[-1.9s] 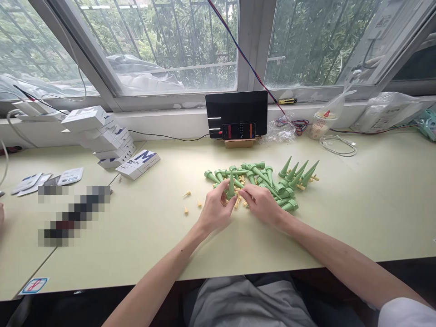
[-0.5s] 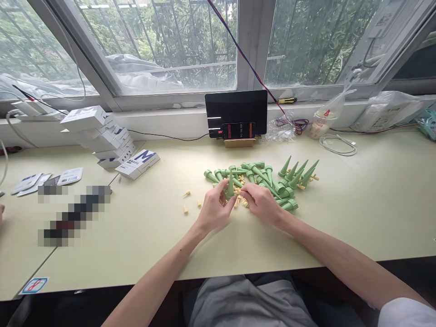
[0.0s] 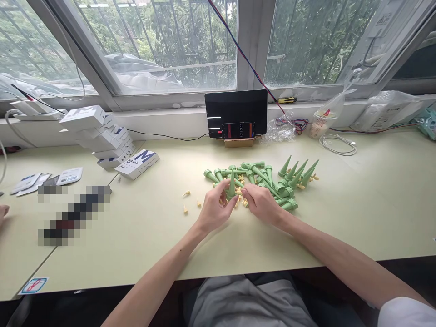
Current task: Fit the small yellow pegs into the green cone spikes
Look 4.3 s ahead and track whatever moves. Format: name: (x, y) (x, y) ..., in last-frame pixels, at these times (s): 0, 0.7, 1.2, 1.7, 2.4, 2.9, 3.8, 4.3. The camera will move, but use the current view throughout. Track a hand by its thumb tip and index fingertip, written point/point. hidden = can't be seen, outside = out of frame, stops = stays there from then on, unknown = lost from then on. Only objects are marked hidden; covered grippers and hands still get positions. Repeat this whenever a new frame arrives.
right hand: (243, 190)/(247, 201) (242, 191)/(236, 190) (243, 193)/(242, 198) (244, 192)/(248, 201) (244, 190)/(239, 189) (244, 190)/(243, 194) (243, 191)/(244, 197) (243, 191)/(246, 197)

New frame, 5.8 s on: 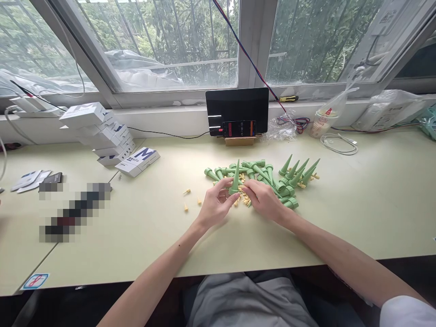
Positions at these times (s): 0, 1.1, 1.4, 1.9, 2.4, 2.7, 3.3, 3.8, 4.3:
green cone spike: (236, 181) (236, 181) (235, 184) (234, 191) stops
left hand: (241, 194)/(238, 181) (237, 191)/(237, 185) (239, 192)/(237, 188) (237, 191)/(235, 198) (235, 192)/(236, 197) (236, 190)/(240, 191) (237, 186)/(235, 178) (235, 193)/(237, 181) (235, 193)/(238, 180)

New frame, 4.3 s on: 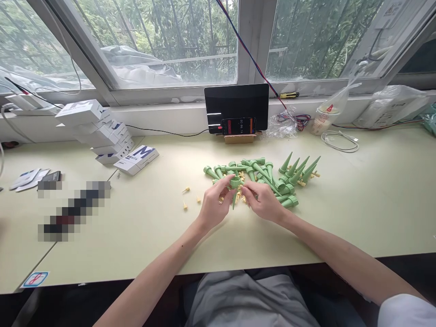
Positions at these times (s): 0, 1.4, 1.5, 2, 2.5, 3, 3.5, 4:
green cone spike: (234, 190) (233, 195) (232, 196) (232, 192) (234, 192) (228, 196) (231, 205) (229, 208)
small yellow peg: (240, 186) (239, 188) (239, 188) (242, 187) (242, 185) (247, 180) (247, 180) (244, 183)
left hand: (234, 191)/(237, 178) (238, 186)/(239, 181) (238, 187)/(241, 183) (240, 192)/(239, 183) (237, 185)/(235, 190) (232, 193)/(229, 178) (234, 201)/(237, 192) (230, 188)/(231, 190)
right hand: (242, 188)/(247, 199) (241, 189)/(249, 201) (240, 189)/(249, 201) (243, 185)/(250, 201) (244, 184)/(254, 201) (248, 180)/(252, 198) (247, 181)/(253, 198) (244, 184)/(249, 194)

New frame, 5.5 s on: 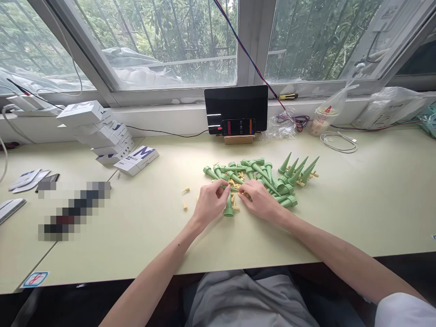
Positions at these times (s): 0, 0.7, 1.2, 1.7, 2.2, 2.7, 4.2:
small yellow peg: (239, 192) (237, 186) (237, 186) (238, 185) (239, 187) (238, 188) (241, 182)
left hand: (230, 187)/(230, 192) (234, 187)/(234, 195) (233, 186)/(234, 194) (233, 186)/(234, 193) (238, 191)/(236, 195) (236, 190)/(236, 193) (233, 185)/(232, 194)
right hand: (241, 194)/(240, 197) (241, 188)/(239, 189) (241, 189)/(238, 189) (241, 189)/(238, 189) (240, 190)/(240, 190) (239, 192)/(239, 191) (244, 185)/(242, 184)

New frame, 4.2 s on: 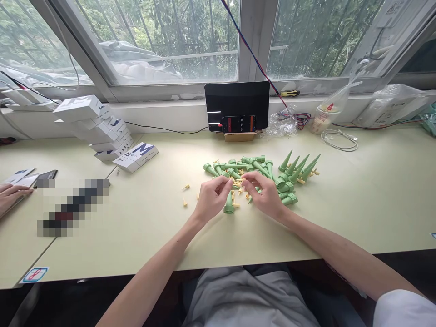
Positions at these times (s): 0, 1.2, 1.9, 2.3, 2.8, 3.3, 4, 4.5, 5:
green cone spike: (229, 203) (232, 205) (231, 197) (230, 190) (229, 189) (230, 190) (229, 190) (225, 183) (225, 182)
left hand: (233, 182)/(231, 191) (237, 199)/(237, 204) (233, 193)/(237, 192) (227, 182)/(233, 182) (226, 182)/(232, 183) (227, 182)/(232, 183) (228, 181)/(232, 181) (235, 185)/(234, 177) (234, 184)/(233, 176)

